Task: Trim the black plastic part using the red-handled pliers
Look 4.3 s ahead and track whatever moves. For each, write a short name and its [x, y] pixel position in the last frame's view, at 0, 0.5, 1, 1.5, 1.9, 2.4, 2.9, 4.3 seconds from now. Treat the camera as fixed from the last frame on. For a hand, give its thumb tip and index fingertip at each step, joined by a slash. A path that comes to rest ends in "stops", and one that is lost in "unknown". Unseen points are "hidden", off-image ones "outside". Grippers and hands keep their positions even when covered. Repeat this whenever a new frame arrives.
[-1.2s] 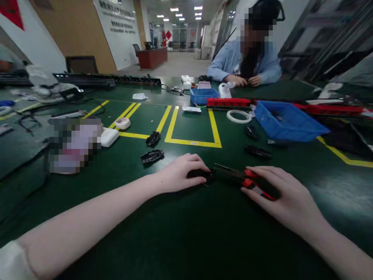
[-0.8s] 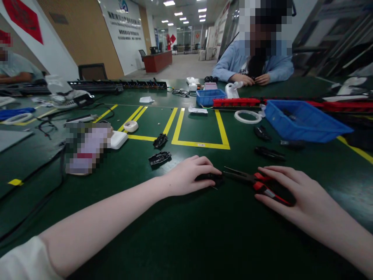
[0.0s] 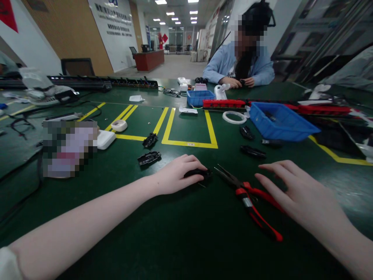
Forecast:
red-handled needle-nose pliers: [245, 191] [245, 193] [243, 189] [236, 174] [234, 169] [234, 170] [238, 172] [240, 175]
right hand: [258, 176]/[257, 170] [242, 212]/[251, 192] [256, 222]/[258, 184] [247, 196]/[254, 172] [249, 189]/[251, 164] [234, 180]/[235, 158] [238, 180]/[239, 162] [244, 186]/[242, 168]

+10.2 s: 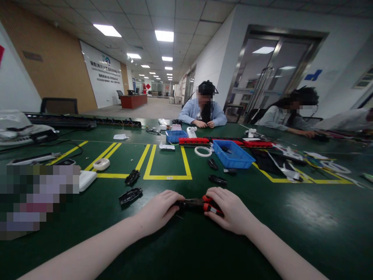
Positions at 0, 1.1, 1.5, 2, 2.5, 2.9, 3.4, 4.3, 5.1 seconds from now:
left hand: [177, 207]/[186, 202] [176, 207]/[185, 202] [178, 207]/[184, 198] [176, 206]/[185, 194] [175, 208]/[186, 192] stops

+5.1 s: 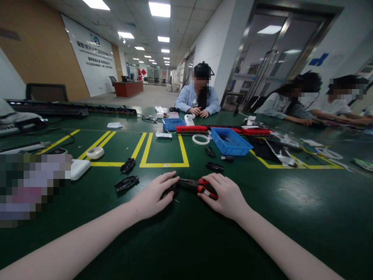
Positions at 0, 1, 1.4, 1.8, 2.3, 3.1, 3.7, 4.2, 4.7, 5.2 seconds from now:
left hand: [173, 191]/[182, 177] [177, 194]/[181, 178] [177, 193]/[181, 178] [177, 194]/[182, 179] [177, 194]/[182, 178] [177, 194]/[181, 179] [178, 198]/[180, 179] [178, 195]/[180, 178] [177, 194]/[179, 180] [178, 197]/[181, 178]

